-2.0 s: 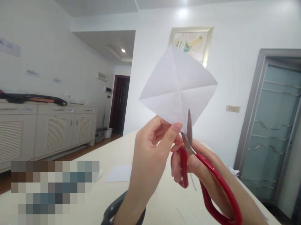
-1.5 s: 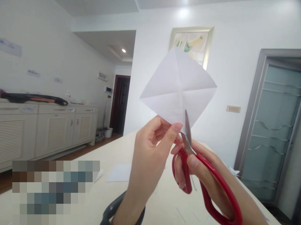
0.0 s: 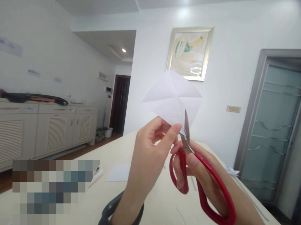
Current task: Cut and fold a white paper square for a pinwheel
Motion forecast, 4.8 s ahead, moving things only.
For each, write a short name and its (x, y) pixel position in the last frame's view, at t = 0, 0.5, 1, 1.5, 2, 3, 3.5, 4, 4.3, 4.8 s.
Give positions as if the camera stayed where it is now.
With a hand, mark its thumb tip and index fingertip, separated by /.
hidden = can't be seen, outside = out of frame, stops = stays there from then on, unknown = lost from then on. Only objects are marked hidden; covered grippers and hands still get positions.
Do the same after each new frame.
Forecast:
creased white paper square: (177, 97) (180, 99) (179, 98) (179, 98) (178, 98) (180, 100) (179, 101) (183, 102) (181, 102) (180, 102)
left hand: (180, 125)/(175, 139) (180, 125)/(176, 140) (179, 126)/(177, 139) (179, 125)/(176, 139) (178, 125)/(175, 140) (180, 129)/(180, 143) (179, 129)/(180, 141) (180, 130)/(180, 143) stops
right hand: (183, 152)/(178, 167) (183, 150)/(175, 162) (185, 150)/(176, 164) (184, 151)/(183, 177) (184, 157)/(178, 170) (191, 153)/(185, 176) (189, 152)/(186, 176) (188, 153)/(183, 169) (187, 152)/(183, 172) (188, 151)/(185, 170)

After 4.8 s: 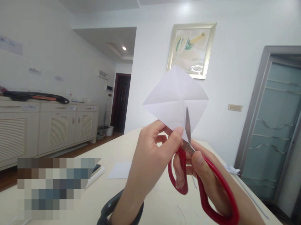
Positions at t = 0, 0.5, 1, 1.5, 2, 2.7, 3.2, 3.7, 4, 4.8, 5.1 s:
creased white paper square: (181, 100) (185, 104) (182, 104) (178, 107) (180, 109) (179, 109) (180, 111) (181, 114) (181, 114) (179, 114) (178, 115)
left hand: (182, 129)/(182, 142) (185, 130)/(180, 147) (183, 130)/(182, 144) (180, 128)/(182, 141) (182, 129)/(180, 145) (183, 129)/(179, 147) (185, 129)/(183, 146) (184, 132)/(186, 149) (185, 131)/(175, 161) (185, 132)/(177, 155) (179, 130)/(179, 145)
right hand: (189, 150)/(185, 169) (190, 150)/(184, 166) (189, 147)/(189, 167) (186, 155)/(183, 167) (187, 155)/(174, 159) (187, 152)/(177, 163) (189, 152)/(186, 174) (187, 150)/(185, 172) (188, 150)/(187, 172) (189, 154)/(185, 173) (199, 170)/(195, 148)

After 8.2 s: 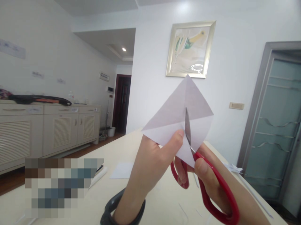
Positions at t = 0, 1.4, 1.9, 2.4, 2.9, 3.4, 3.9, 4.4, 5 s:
creased white paper square: (183, 122) (179, 122) (180, 122) (181, 123) (150, 108) (187, 126) (211, 157) (202, 155) (191, 140)
red-handled scissors: (196, 159) (194, 159) (197, 167) (200, 175) (203, 182) (246, 144) (244, 134) (233, 140) (257, 150)
right hand: (194, 152)/(189, 179) (183, 165)/(177, 154) unknown

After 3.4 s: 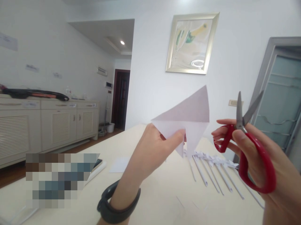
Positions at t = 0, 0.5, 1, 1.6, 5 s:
creased white paper square: (186, 121) (209, 152) (200, 150) (190, 135) (198, 133)
red-handled scissors: (245, 139) (243, 129) (232, 135) (256, 145) (223, 143)
left hand: (182, 131)/(178, 135) (183, 146)/(194, 149) (178, 144)/(189, 147) (181, 139)/(182, 145) (189, 142)/(189, 126)
right hand: (231, 130)/(220, 126) (221, 129)/(228, 116) (213, 133)/(216, 121) (224, 153)/(227, 131) (209, 144)/(206, 134)

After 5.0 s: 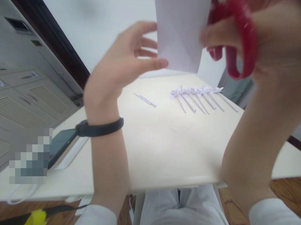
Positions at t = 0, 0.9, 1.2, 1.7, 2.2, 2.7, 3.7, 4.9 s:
creased white paper square: (182, 31) (165, 120) (163, 120) (163, 129) (159, 127) (160, 124) (169, 106) (144, 93)
red-handled scissors: (230, 28) (182, 115) (182, 114) (181, 117) (179, 117) (180, 116) (185, 112) (175, 123)
left hand: (167, 59)/(165, 29) (165, 116)/(167, 113) (164, 118)/(165, 115) (166, 125)/(167, 124) (161, 123)/(162, 122) (161, 120)/(162, 119) (168, 116)/(170, 116) (156, 106)/(157, 106)
right hand: (202, 50)/(197, 25) (175, 116)/(172, 114) (175, 115)/(173, 113) (174, 116)/(171, 114) (174, 116)/(172, 114) (174, 114)/(171, 114) (178, 109)/(176, 108) (167, 123)/(165, 124)

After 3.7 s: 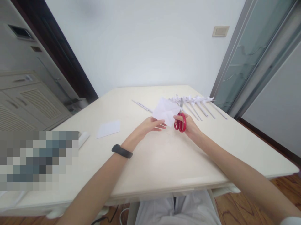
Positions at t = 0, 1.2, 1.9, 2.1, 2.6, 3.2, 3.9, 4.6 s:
creased white paper square: (166, 112) (143, 100) (149, 102) (154, 105) (154, 104) (151, 105) (153, 105) (154, 105)
red-handled scissors: (181, 117) (171, 127) stops
left hand: (165, 121)/(167, 121) (154, 111)/(155, 111) (158, 113)/(159, 114) (163, 117)/(163, 117) (164, 117)/(164, 118) stops
right hand: (174, 115)/(172, 114) (164, 127)/(162, 128) (163, 128)/(161, 130) (163, 127)/(161, 130) (163, 127)/(161, 130) (163, 127)/(160, 129) (162, 128)/(160, 130) (162, 129)/(159, 132)

